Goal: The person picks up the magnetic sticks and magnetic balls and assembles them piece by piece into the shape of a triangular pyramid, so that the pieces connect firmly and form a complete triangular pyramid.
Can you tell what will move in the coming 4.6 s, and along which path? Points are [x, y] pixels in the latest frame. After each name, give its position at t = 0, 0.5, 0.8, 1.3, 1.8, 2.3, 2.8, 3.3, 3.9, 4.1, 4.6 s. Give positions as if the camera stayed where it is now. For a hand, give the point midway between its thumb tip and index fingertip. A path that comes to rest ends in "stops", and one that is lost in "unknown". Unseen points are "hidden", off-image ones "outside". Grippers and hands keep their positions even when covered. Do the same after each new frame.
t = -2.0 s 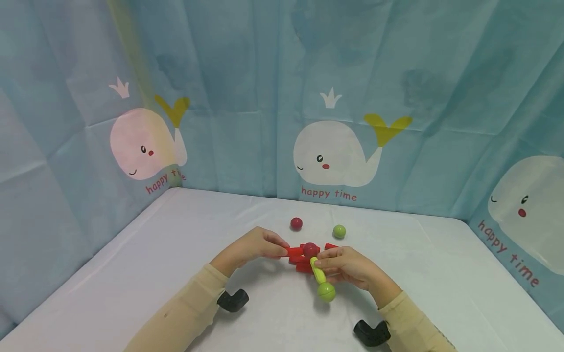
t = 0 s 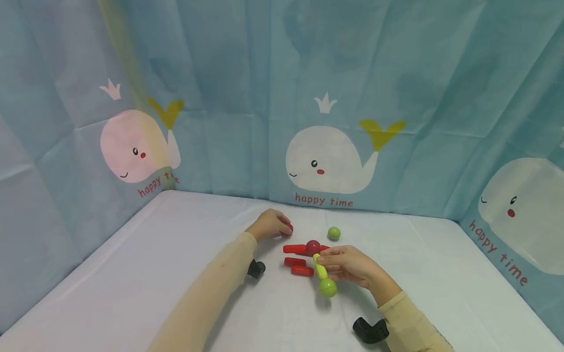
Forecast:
green magnetic ball: [328, 287] [327, 288] [327, 289] [328, 288] [329, 287] [329, 289] [332, 286] [334, 286] [335, 283] [335, 280] [332, 273]
red magnetic ball: [289, 230] [275, 245] [272, 250] [271, 250] [273, 252] [276, 255] [277, 258] [277, 261] [277, 261] [277, 261] [275, 257]
left hand: [285, 231] [272, 246] [269, 250] [269, 251] [271, 254] [274, 255] [276, 258] [277, 261] [274, 262] [274, 261] [274, 256]

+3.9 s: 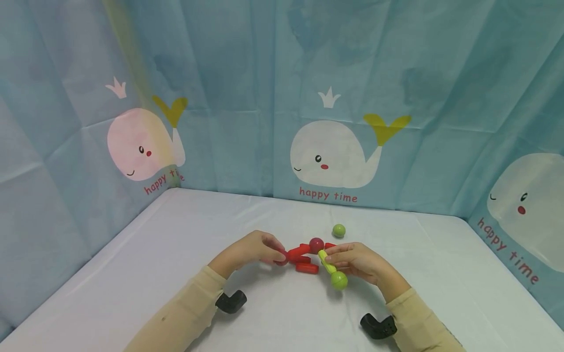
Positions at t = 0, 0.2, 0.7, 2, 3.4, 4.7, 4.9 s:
yellow magnetic stick: [327, 261] [327, 259] [324, 253] [316, 236] stops
green magnetic ball: [339, 281] [339, 278] [337, 270] [328, 249] stops
red magnetic ball: [316, 245] [315, 243] [313, 238] [306, 225] stops
red magnetic ball: [281, 258] [281, 258] [280, 254] [278, 242] [280, 242] hidden hidden
red magnetic stick: [299, 251] [298, 250] [296, 246] [292, 233] stops
left hand: [279, 259] [278, 258] [278, 253] [277, 241] [281, 232] [302, 251] [302, 252]
right hand: [318, 258] [319, 257] [318, 253] [314, 240] [316, 246] [321, 251] [320, 251]

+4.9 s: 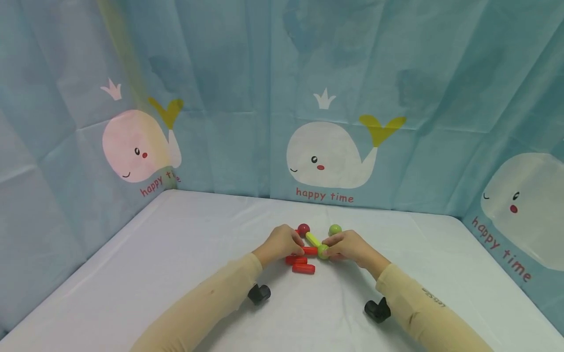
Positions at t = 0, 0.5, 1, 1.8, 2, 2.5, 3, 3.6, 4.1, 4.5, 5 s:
red magnetic ball: hidden hidden hidden hidden [273, 242] [275, 244] [278, 246] [281, 248] stops
left hand: [299, 253] [299, 257] [298, 255] [286, 234] [271, 233] [271, 240] [274, 242] [278, 244] stops

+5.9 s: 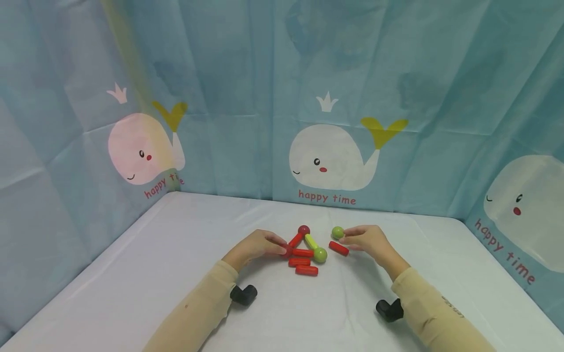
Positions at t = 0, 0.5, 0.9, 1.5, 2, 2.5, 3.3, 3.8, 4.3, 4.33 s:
red magnetic stick: [338, 248] [339, 249] [339, 249] [337, 246] [331, 240] [325, 240] [317, 239] stops
right hand: [338, 239] [336, 246] [335, 249] [335, 249] [327, 242] [321, 241] [313, 240] [312, 241] [314, 245] [315, 244]

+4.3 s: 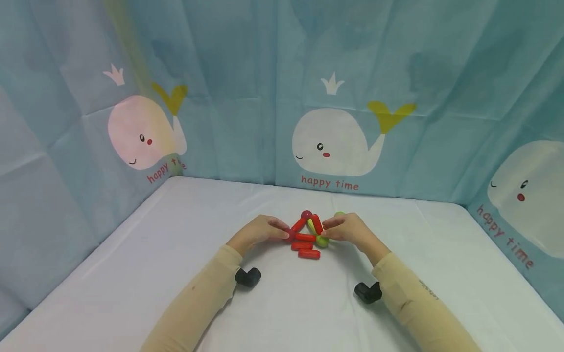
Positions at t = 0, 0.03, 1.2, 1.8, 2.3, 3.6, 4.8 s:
red magnetic stick: [302, 246] [302, 246] [302, 246] [302, 246] [302, 246] [298, 252] [294, 239]
left hand: [284, 234] [284, 234] [282, 232] [287, 240] [289, 243] [289, 255] [287, 243]

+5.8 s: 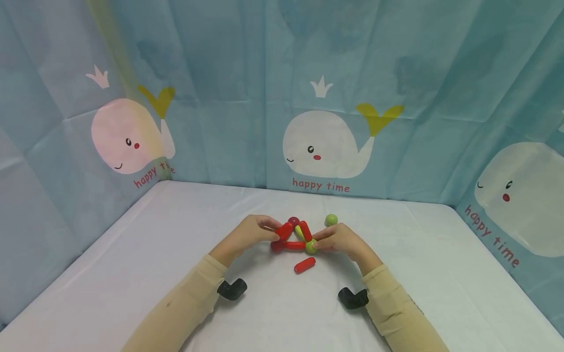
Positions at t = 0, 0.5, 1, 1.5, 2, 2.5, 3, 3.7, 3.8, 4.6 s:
red magnetic stick: [305, 265] [305, 265] [305, 265] [305, 265] [305, 265] [305, 265] [306, 265] [303, 266] [298, 255] [276, 223]
left hand: [275, 234] [275, 236] [277, 240] [274, 242] [274, 245] [292, 258] [299, 269] [295, 271] [291, 261] [270, 228]

